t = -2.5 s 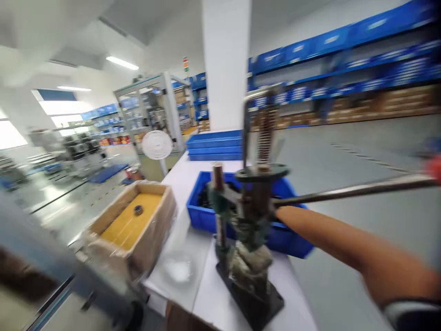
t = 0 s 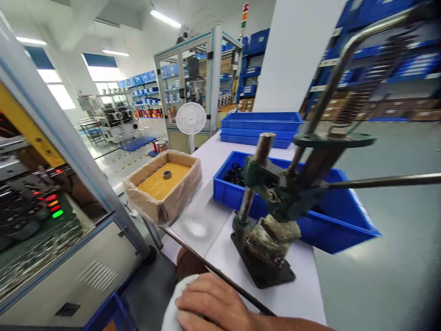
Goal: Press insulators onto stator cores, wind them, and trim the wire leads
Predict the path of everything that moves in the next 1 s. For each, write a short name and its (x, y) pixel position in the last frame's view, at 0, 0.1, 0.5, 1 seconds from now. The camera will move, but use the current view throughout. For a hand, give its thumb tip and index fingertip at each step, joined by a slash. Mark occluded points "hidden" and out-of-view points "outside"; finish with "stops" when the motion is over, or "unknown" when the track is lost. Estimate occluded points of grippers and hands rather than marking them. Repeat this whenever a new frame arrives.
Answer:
steel stator core with black insulator: hidden hidden (195, 243) (220, 216)
right hand: outside/(181, 317) outside (214, 307)/(201, 249) unknown

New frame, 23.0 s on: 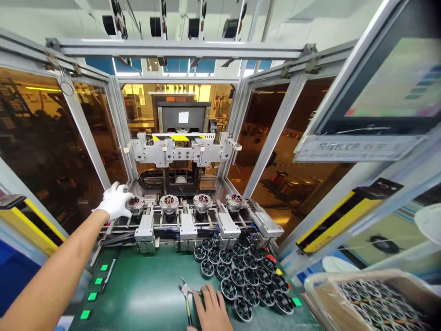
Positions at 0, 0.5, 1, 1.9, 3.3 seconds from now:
copper-wound stator: (135, 202) (136, 241) (136, 297) (143, 316) (141, 312)

